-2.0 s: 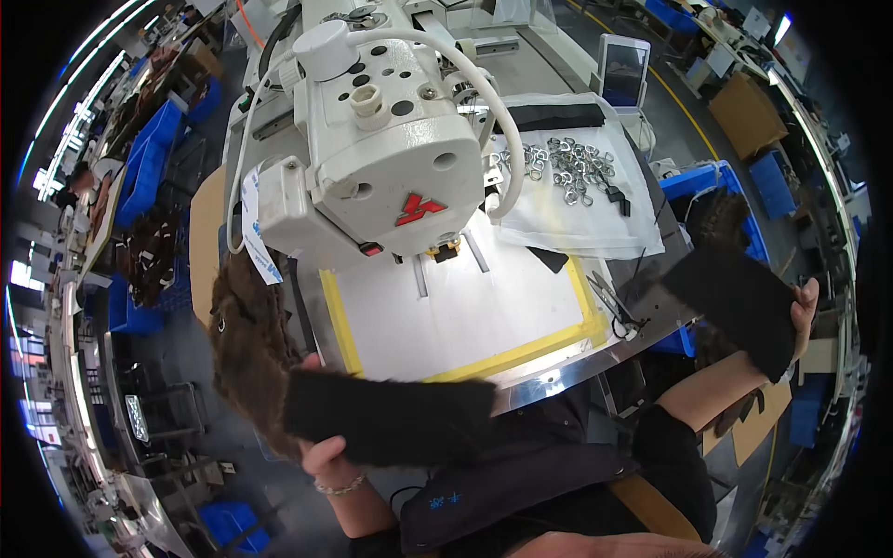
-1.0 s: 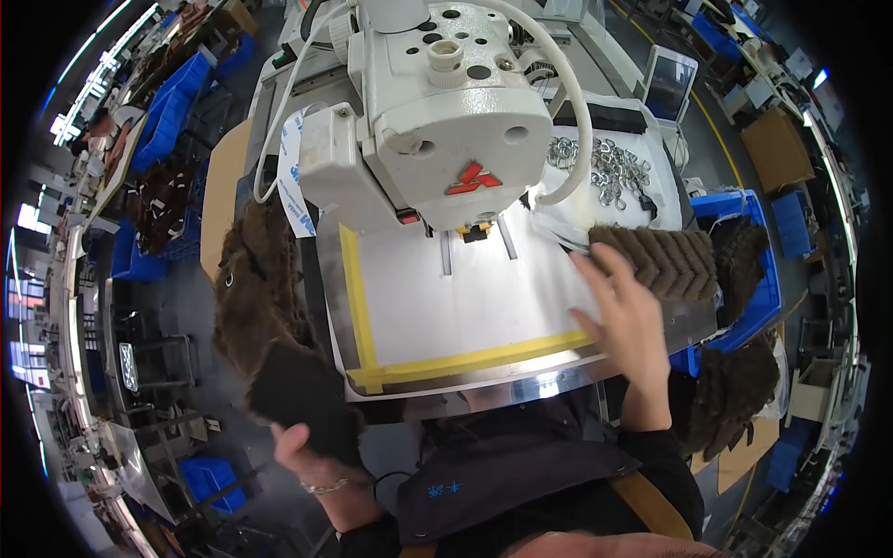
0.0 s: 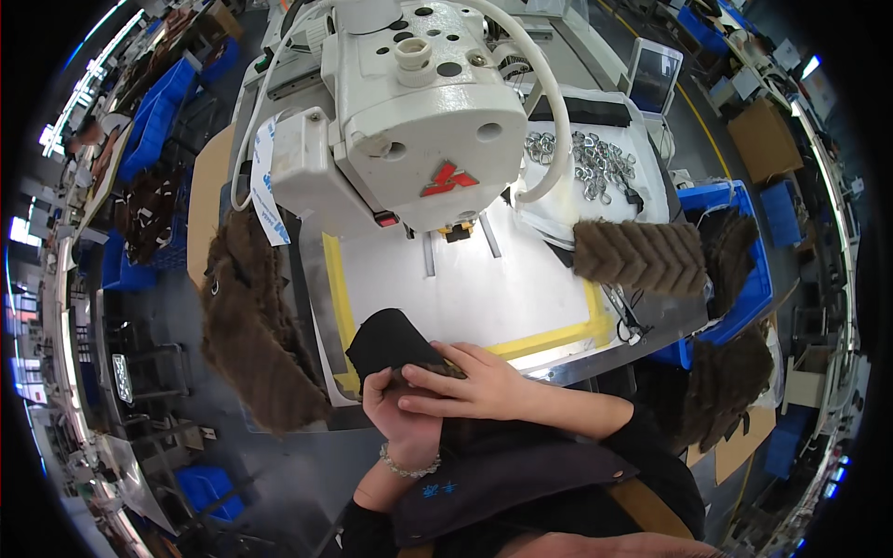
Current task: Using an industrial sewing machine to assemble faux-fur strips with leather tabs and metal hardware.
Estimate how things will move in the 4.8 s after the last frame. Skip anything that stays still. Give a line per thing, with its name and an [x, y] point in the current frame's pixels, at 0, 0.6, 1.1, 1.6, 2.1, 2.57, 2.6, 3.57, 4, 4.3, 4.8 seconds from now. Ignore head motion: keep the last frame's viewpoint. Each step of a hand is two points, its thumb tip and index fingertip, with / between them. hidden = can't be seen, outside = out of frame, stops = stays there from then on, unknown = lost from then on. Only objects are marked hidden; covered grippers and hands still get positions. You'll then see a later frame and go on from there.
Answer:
brown faux-fur strip with black backing: [399, 354] [480, 369] [496, 381] [498, 385] [502, 388] [502, 390] [502, 389] [502, 391] [503, 389] [496, 351] [489, 331]
left hand: [379, 375]/[397, 367] [422, 375]/[429, 330] [454, 371]/[473, 326] [467, 336]/[472, 319] [467, 343]/[472, 326] [478, 338]/[481, 318] [482, 337]/[486, 317] [476, 345]/[484, 321] [471, 342]/[479, 319] [460, 299]/[471, 275] [452, 280]/[462, 262]
right hand: [441, 394]/[401, 394] [519, 388]/[474, 372] [525, 395]/[502, 397] [525, 372]/[486, 331] [513, 343]/[506, 322] [508, 344]/[508, 331] [509, 345]/[508, 332] [504, 343]/[504, 332] [503, 335]/[499, 326] [492, 296]/[485, 286] [483, 275]/[478, 265]

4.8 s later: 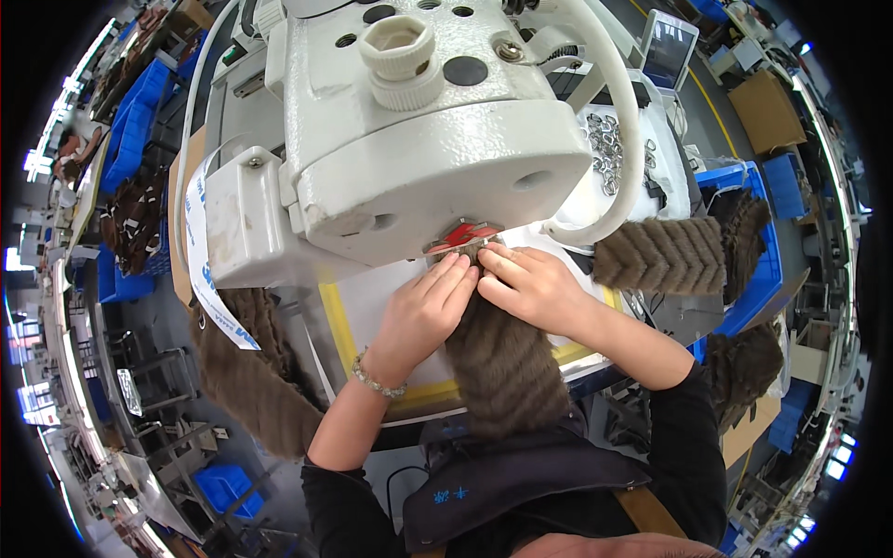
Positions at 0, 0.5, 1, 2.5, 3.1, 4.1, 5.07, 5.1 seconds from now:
left hand: [459, 290]/[469, 270] [459, 293]/[470, 274] [454, 281]/[460, 268] [451, 283]/[455, 273] [437, 282]/[448, 262] [439, 288]/[444, 272] [432, 285]/[436, 269] [432, 284]/[436, 269]
right hand: [494, 285]/[489, 276] [499, 288]/[492, 275] [499, 281]/[493, 267] [503, 280]/[501, 266] [509, 271]/[490, 247] [504, 279]/[492, 260] [501, 273]/[491, 263] [499, 272]/[495, 266]

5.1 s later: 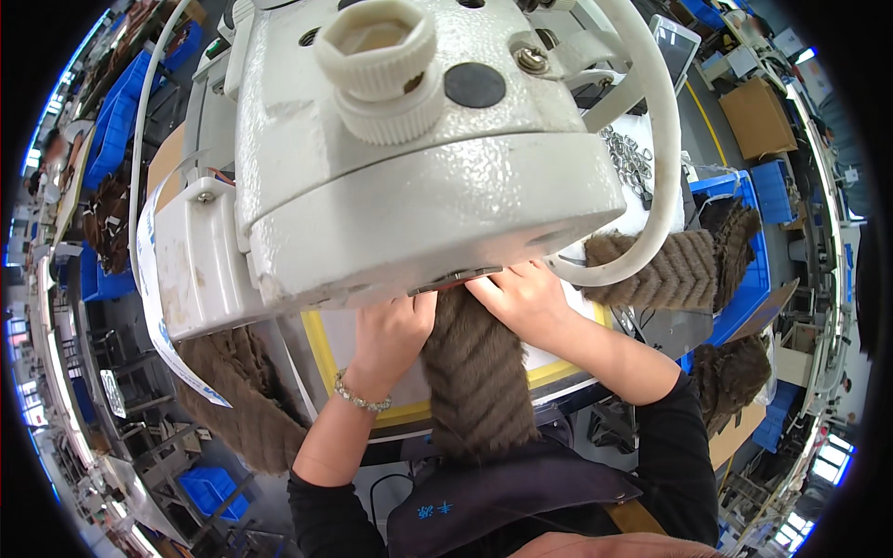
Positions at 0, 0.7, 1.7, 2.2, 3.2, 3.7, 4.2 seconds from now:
small metal ring: hidden hidden hidden hidden hidden [489, 383] [472, 363]
left hand: [415, 295]/[420, 280] [416, 302]/[419, 289] [458, 299]/[471, 273] [461, 317]/[475, 280] [471, 342]/[485, 312] [485, 392]/[485, 379] [462, 368]/[464, 353]
right hand: [485, 284]/[481, 279] [490, 288]/[479, 272] [491, 347]/[465, 321] [494, 347]/[470, 319] [566, 264]/[568, 255] [499, 389]/[501, 384] [633, 194]/[636, 185]

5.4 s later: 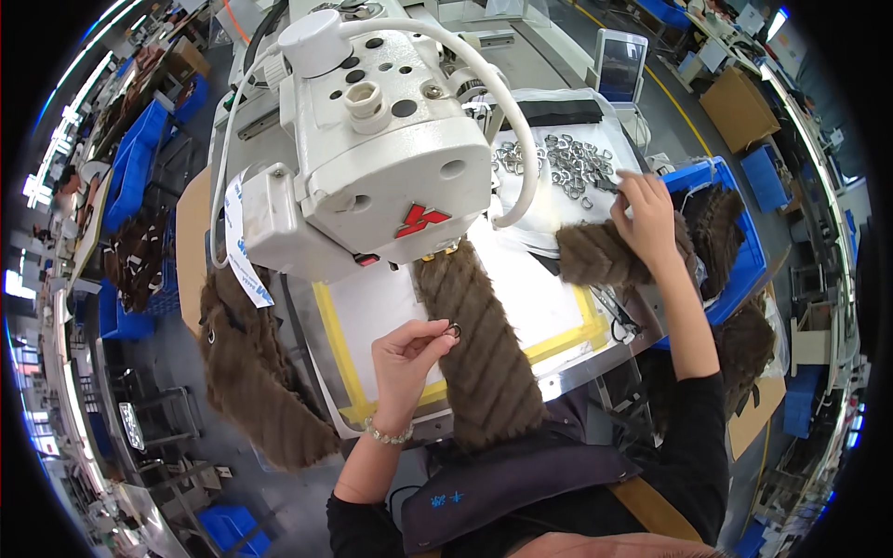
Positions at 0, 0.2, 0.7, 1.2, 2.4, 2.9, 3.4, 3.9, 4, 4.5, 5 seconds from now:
small black leather tab: [610, 186] [573, 268] [472, 351] [471, 349] hidden hidden hidden hidden hidden hidden hidden
left hand: [448, 340]/[445, 325] [447, 339]/[444, 325] [448, 343]/[453, 330] [449, 348]/[456, 340] [453, 340]/[458, 325] [440, 312]/[431, 279] [444, 292]/[428, 250] [447, 291]/[439, 256] [448, 290]/[437, 257] [441, 299]/[432, 262] [452, 295]/[435, 252]
right hand: [618, 199]/[619, 194] [576, 268]/[580, 264] [474, 350]/[475, 335] [470, 342]/[483, 334] [475, 352]/[468, 343] [464, 252]/[463, 244] [453, 275]/[448, 268] [468, 271]/[463, 259] [466, 268]/[460, 257] [457, 268]/[450, 258] [455, 269]/[450, 259]

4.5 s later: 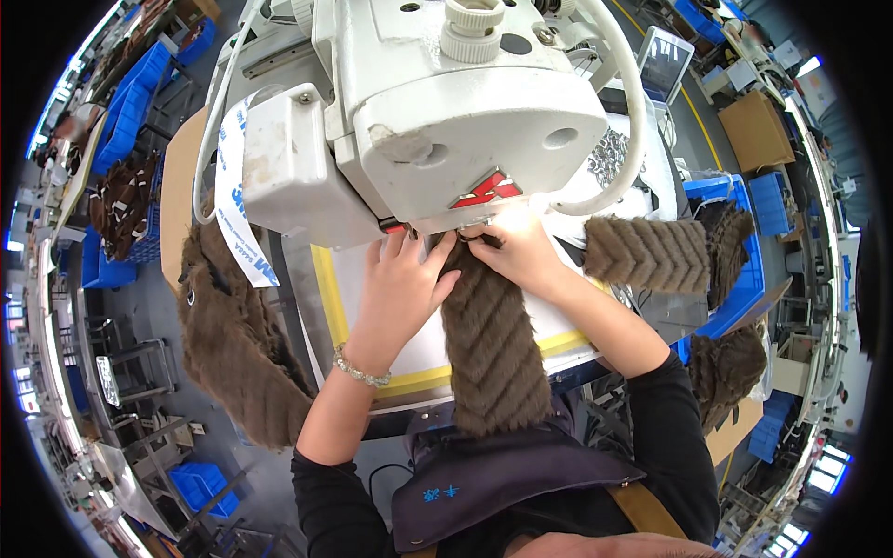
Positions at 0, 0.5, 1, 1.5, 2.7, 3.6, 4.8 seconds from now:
right hand: [474, 244]/[469, 232] [473, 244]/[469, 233] [475, 251]/[469, 240] [481, 255]/[473, 245] [470, 237]/[468, 227] [482, 279]/[470, 233] [479, 281]/[471, 235]

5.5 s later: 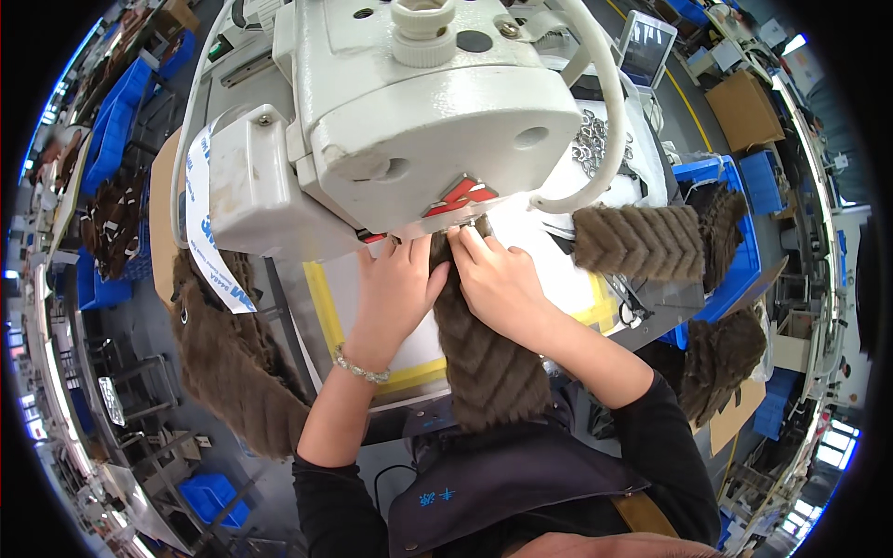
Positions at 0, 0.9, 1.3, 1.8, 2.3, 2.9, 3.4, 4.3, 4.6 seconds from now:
brown faux-fur strip with black backing: [483, 338] [481, 339] [482, 337] [496, 356] [499, 375] [503, 390] [501, 383] [497, 369] [499, 370]
small metal ring: [453, 232] [451, 234] [450, 235] [493, 309] [493, 365] [504, 390] [498, 375] [494, 346] [496, 345]
small black leather tab: hidden hidden [448, 225] [468, 282] [489, 344] [500, 370] [494, 359] [490, 331] [493, 331]
long black strap: hidden hidden hidden [500, 243] [476, 274] [472, 301] [467, 299] [460, 282] [459, 282]
left hand: [441, 267]/[428, 224] [437, 281]/[422, 233] [437, 294]/[415, 235] [476, 369]/[444, 302] [494, 377]/[471, 324] [496, 400]/[483, 351] [488, 389]/[473, 343] [497, 355]/[466, 312] [502, 354]/[476, 314]
right hand: [468, 272]/[458, 228] [466, 283]/[456, 231] [481, 296]/[462, 242] [511, 326]/[496, 281] [488, 360]/[488, 298] [516, 358]/[525, 308] [507, 350]/[524, 301] [500, 333]/[493, 324] [502, 334]/[496, 323]

